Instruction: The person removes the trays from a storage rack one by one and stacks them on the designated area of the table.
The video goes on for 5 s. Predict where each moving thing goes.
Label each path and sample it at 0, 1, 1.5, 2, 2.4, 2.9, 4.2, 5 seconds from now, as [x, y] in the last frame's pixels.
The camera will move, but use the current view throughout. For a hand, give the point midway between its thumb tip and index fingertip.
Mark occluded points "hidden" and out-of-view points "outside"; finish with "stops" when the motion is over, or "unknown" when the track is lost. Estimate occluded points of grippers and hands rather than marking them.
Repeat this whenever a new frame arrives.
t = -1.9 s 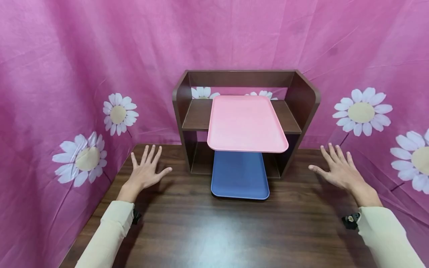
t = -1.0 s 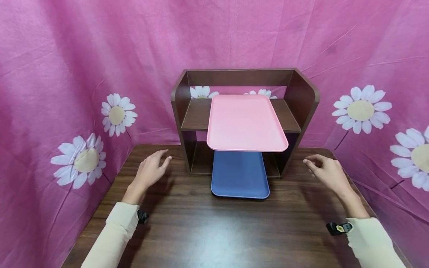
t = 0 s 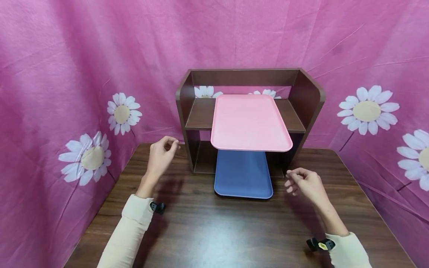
blue plastic tray: [243, 168] [243, 168] [243, 168] [243, 168] [245, 167] [248, 167] stops
left hand: [180, 142] [185, 127] [189, 124] [193, 124] stops
right hand: [294, 175] [267, 196] [260, 202] [260, 199] [261, 196] [268, 192] [279, 187] [283, 181]

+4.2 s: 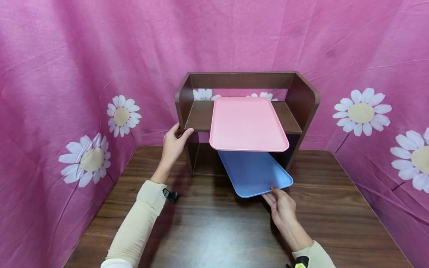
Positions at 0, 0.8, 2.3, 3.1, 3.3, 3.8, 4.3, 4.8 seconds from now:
blue plastic tray: [249, 166] [248, 166] [245, 170] [244, 176] [245, 178] [246, 186] [245, 191] [243, 200]
right hand: [277, 188] [280, 181] [293, 174] [295, 176] [297, 178] [300, 185] [300, 191] [294, 195]

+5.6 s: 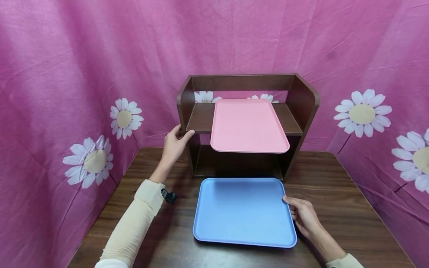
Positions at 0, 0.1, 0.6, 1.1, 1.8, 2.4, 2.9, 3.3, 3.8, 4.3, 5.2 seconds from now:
right hand: [291, 203] [291, 204] [285, 205] [286, 208] [288, 209] [287, 209] [290, 204] [286, 193] [281, 171] [273, 155] [269, 145]

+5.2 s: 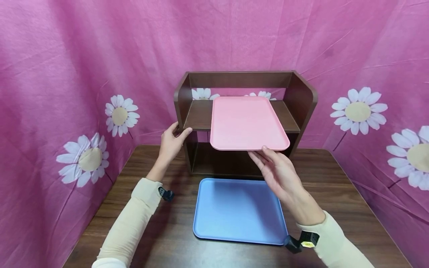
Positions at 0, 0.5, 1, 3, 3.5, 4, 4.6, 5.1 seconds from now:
pink plastic tray: [247, 121] [253, 123] [255, 123] hidden [249, 132] [250, 142] [254, 155] [252, 170]
right hand: [267, 143] [275, 139] [282, 137] unknown

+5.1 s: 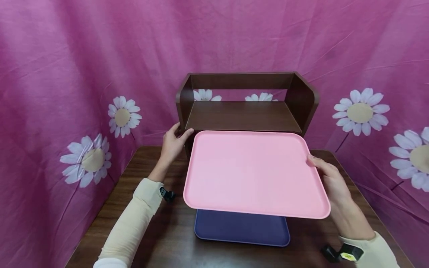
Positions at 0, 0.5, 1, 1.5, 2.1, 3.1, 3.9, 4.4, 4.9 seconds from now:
pink plastic tray: [253, 170] [254, 179] [251, 187] [249, 194] [249, 199] [243, 207] [243, 207] [241, 209] [240, 209]
right hand: [313, 160] [311, 169] [306, 177] [300, 184] [299, 192] [289, 200] [285, 198] [287, 201] [282, 204]

